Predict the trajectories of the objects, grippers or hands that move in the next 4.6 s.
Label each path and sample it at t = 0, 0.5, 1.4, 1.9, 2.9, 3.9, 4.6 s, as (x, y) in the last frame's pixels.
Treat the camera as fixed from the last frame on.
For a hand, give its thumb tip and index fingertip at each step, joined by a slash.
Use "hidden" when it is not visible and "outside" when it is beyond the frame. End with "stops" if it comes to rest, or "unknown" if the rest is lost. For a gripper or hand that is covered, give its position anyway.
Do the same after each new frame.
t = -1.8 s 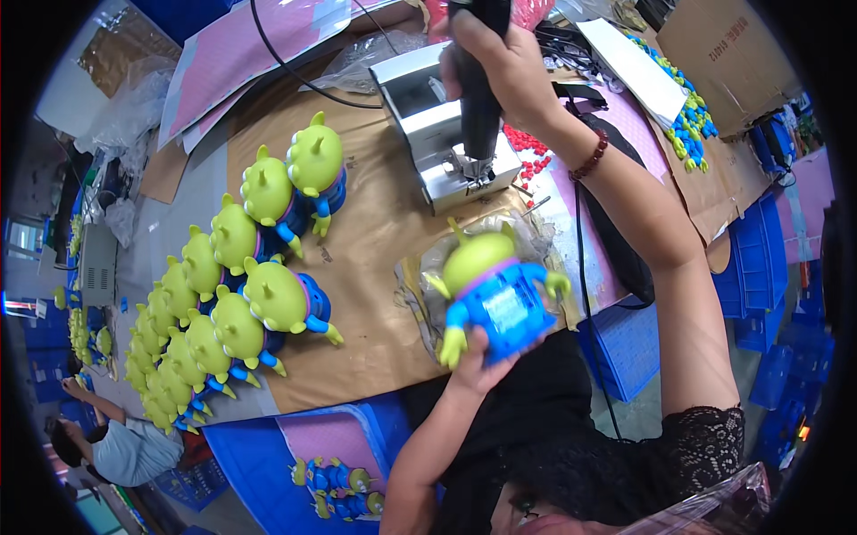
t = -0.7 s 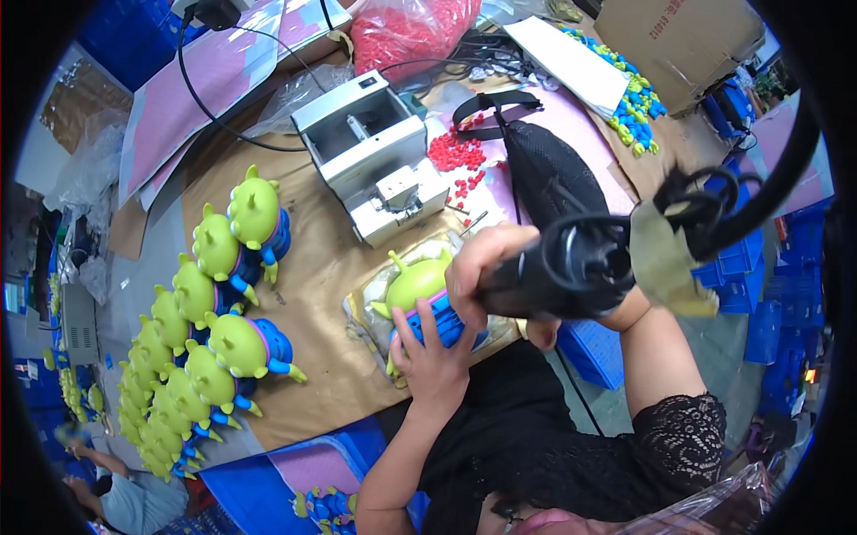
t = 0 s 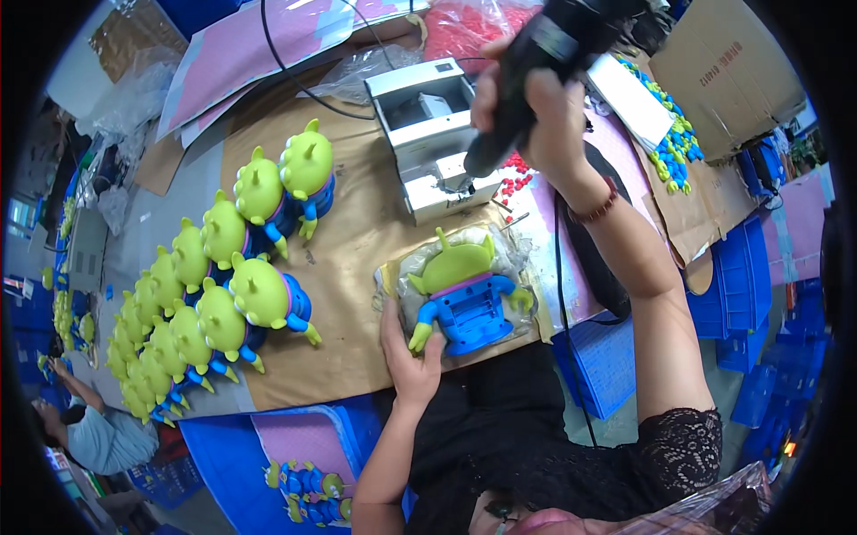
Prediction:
black electric screwdriver: (533, 74) (506, 112) (515, 306) (519, 246) (616, 242) (650, 331) (647, 333)
left hand: (444, 336)/(398, 304) (435, 332)/(418, 303) (443, 331)/(424, 304) (471, 354)/(404, 309) (468, 342)/(419, 312) (501, 348)/(500, 344) (488, 350)/(456, 303)
right hand: (531, 69)/(477, 53) (534, 58)/(452, 77) (549, 386)/(447, 310) (591, 309)/(480, 211) (700, 291)/(560, 188) (697, 412)/(619, 273) (663, 419)/(610, 299)

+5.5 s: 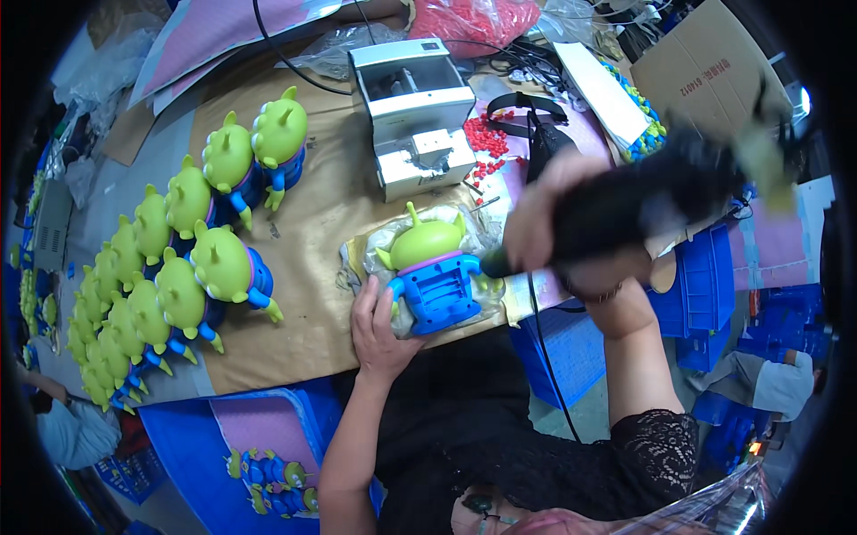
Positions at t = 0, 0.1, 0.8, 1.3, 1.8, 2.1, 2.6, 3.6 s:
black electric screwdriver: (616, 207) (594, 105) (596, 216) (563, 358) (553, 359) (653, 264) (632, 234) (580, 260)
green and blue alien toy: (434, 274) (434, 274) (434, 274) (434, 274) (434, 274) (447, 276) (283, 235) (280, 236)
green and blue alien toy: (284, 471) (284, 471) (284, 471) (284, 471) (284, 471) (284, 471) (284, 471) (290, 436)
left hand: (435, 320)/(390, 286) (435, 322)/(394, 287) (434, 323)/(392, 289) (441, 323)/(400, 286) (427, 320)/(394, 287) (429, 296)/(409, 294) (311, 259)/(293, 267) (296, 431)/(262, 442)
right hand: (630, 262)/(536, 171) (611, 120)/(522, 55) (652, 259)/(490, 175) (546, 423)/(479, 347) (551, 418)/(462, 342) (728, 300)/(652, 211) (689, 234)/(632, 187) (653, 233)/(571, 188)

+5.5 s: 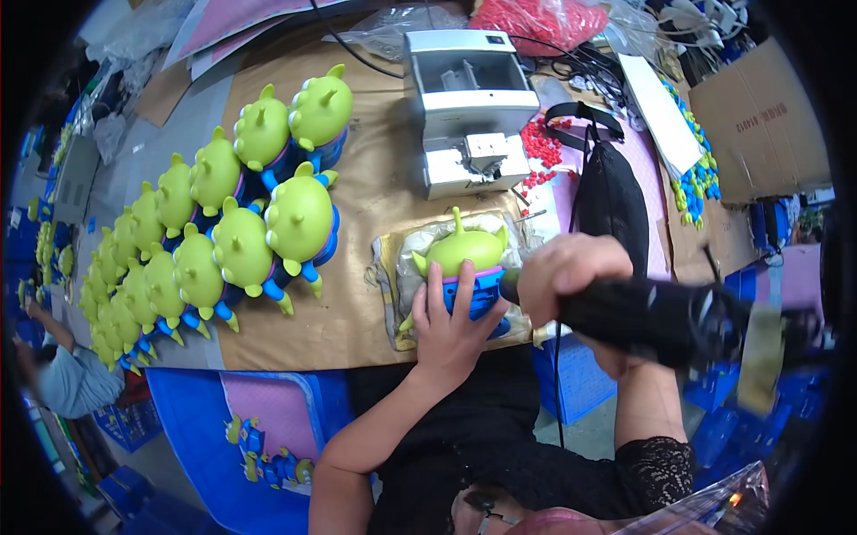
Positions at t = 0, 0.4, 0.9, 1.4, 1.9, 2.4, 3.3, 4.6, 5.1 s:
black electric screwdriver: (636, 318) (620, 328) (567, 50) (577, 90) (566, 310) (550, 329) (540, 353) (648, 133) (575, 100)
left hand: (485, 314)/(504, 294) (485, 314)/(501, 294) (455, 333)/(411, 298) (456, 334)/(414, 299) (457, 334)/(420, 298) (464, 340)/(418, 301) (469, 340)/(412, 279) (457, 332)/(415, 295) (454, 332)/(408, 297)
right hand: (590, 339)/(559, 281) (591, 370)/(554, 307) (586, 36)/(527, 8) (632, 64)/(508, 39) (607, 426)/(503, 213) (609, 482)/(518, 267) (589, 493)/(534, 287) (680, 178)/(565, 72) (619, 47)/(533, 50)

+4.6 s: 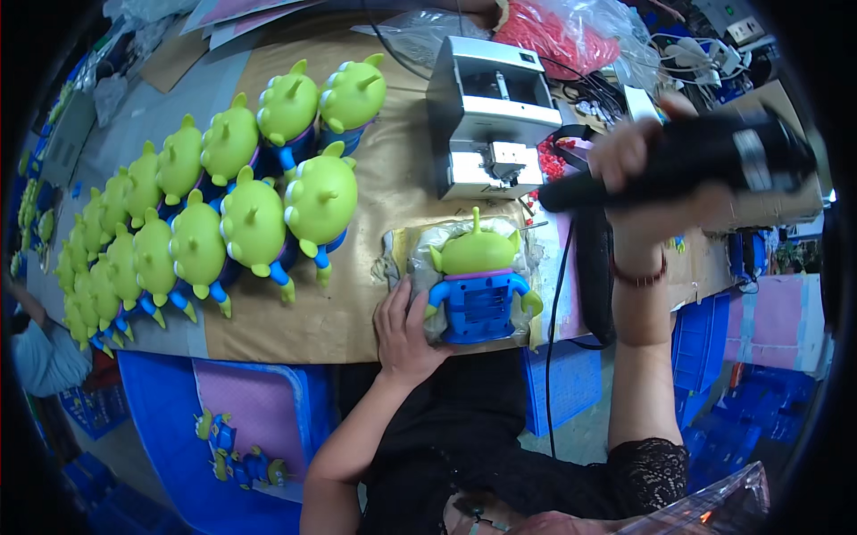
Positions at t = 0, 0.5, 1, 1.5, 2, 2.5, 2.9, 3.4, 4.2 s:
black electric screwdriver: (676, 160) (610, 125) (662, 340) (645, 381) (620, 105) (643, 170) (642, 352) (604, 416) (674, 299)
green and blue alien toy: (478, 284) (478, 284) (478, 284) (478, 284) (478, 284) (478, 284) (478, 284) (478, 284) (486, 318)
left hand: (456, 333)/(423, 292) (453, 333)/(415, 294) (457, 331)/(414, 292) (461, 333)/(418, 293) (455, 332)/(417, 293) (456, 332)/(418, 293) (461, 332)/(418, 291) (461, 330)/(420, 291) (459, 331)/(437, 318)
right hand: (700, 197)/(613, 101) (656, 89)/(578, 76) (670, 403)/(629, 295) (629, 431)/(595, 369) (660, 105)/(590, 64) (721, 161)/(592, 95) (686, 421)/(593, 270) (575, 433)/(542, 401) (756, 286)/(713, 222)

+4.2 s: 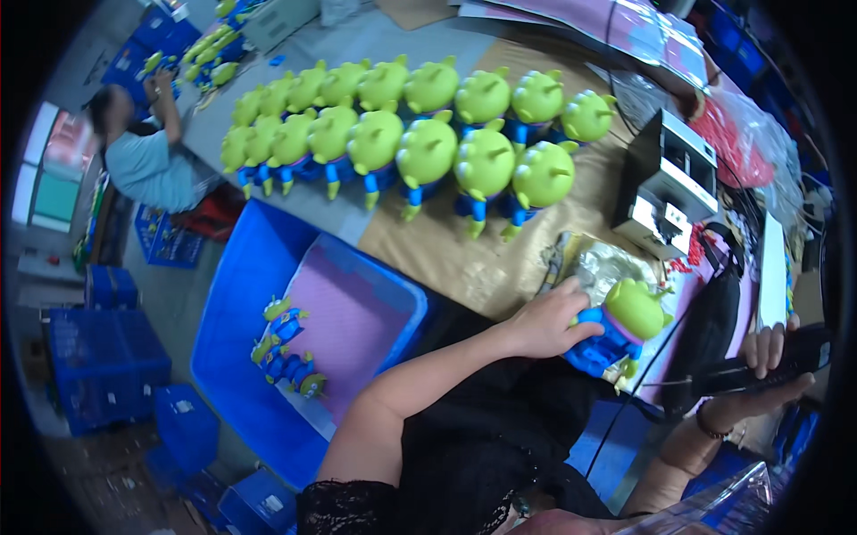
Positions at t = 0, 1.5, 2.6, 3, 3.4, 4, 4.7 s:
black electric screwdriver: (747, 374) (735, 337) (737, 187) (783, 282) (758, 312) (718, 349) (772, 211)
green and blue alien toy: (616, 328) (295, 185) stops
green and blue alien toy: (304, 379) (314, 377) (615, 306) (619, 302) (619, 300) (616, 301) (611, 305)
left hand: (589, 329)/(575, 313) (320, 357)/(303, 364) (556, 365)/(572, 351) (586, 355)/(627, 340) (596, 345)/(632, 333) (606, 341)/(636, 334) (574, 313)/(564, 271)
right hand: (803, 385)/(792, 323) (783, 322)/(751, 303) (753, 161)/(729, 151) (798, 308)/(745, 229) (760, 355)/(729, 275) (714, 356)/(701, 332) (785, 220)/(757, 174)

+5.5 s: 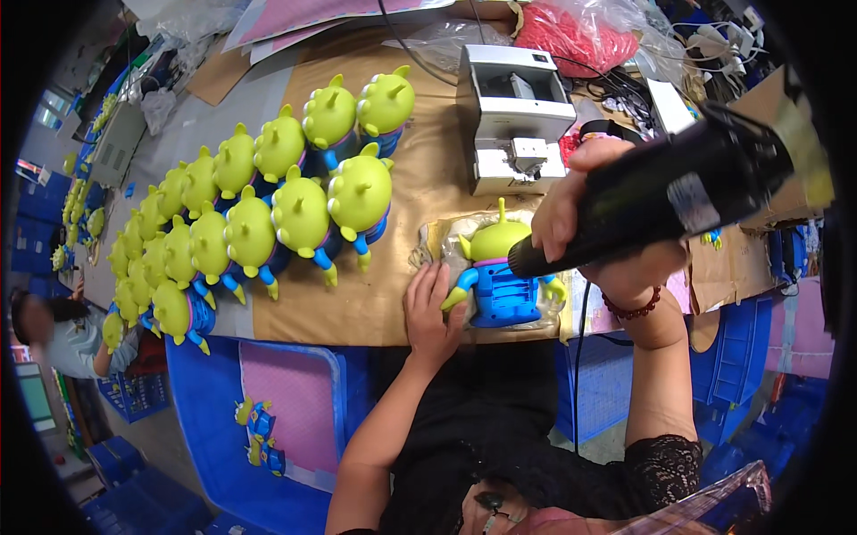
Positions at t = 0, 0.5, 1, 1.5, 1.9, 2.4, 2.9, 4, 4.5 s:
black electric screwdriver: (643, 201) (575, 268) (583, 281) (609, 74) (594, 98) (565, 80) (674, 209) (576, 375) (636, 262)
green and blue alien toy: (115, 328) (115, 328) (115, 328) (115, 328) (115, 328) (163, 400) (168, 413) (359, 347) (359, 366)
left hand: (465, 301)/(444, 268) (454, 312)/(432, 277) (189, 382)/(171, 391) (177, 379)/(175, 387) (158, 380)/(168, 382) (162, 353)/(157, 354) (213, 415)/(199, 396) (370, 378)/(373, 344) (355, 396)/(359, 354)
right hand: (692, 250)/(552, 141) (568, 323)/(520, 242) (547, 299)/(526, 268) (620, 70)/(573, 47) (616, 51)/(555, 57) (557, 49)/(531, 64) (738, 231)/(606, 145) (563, 390)/(522, 366) (698, 274)/(613, 209)

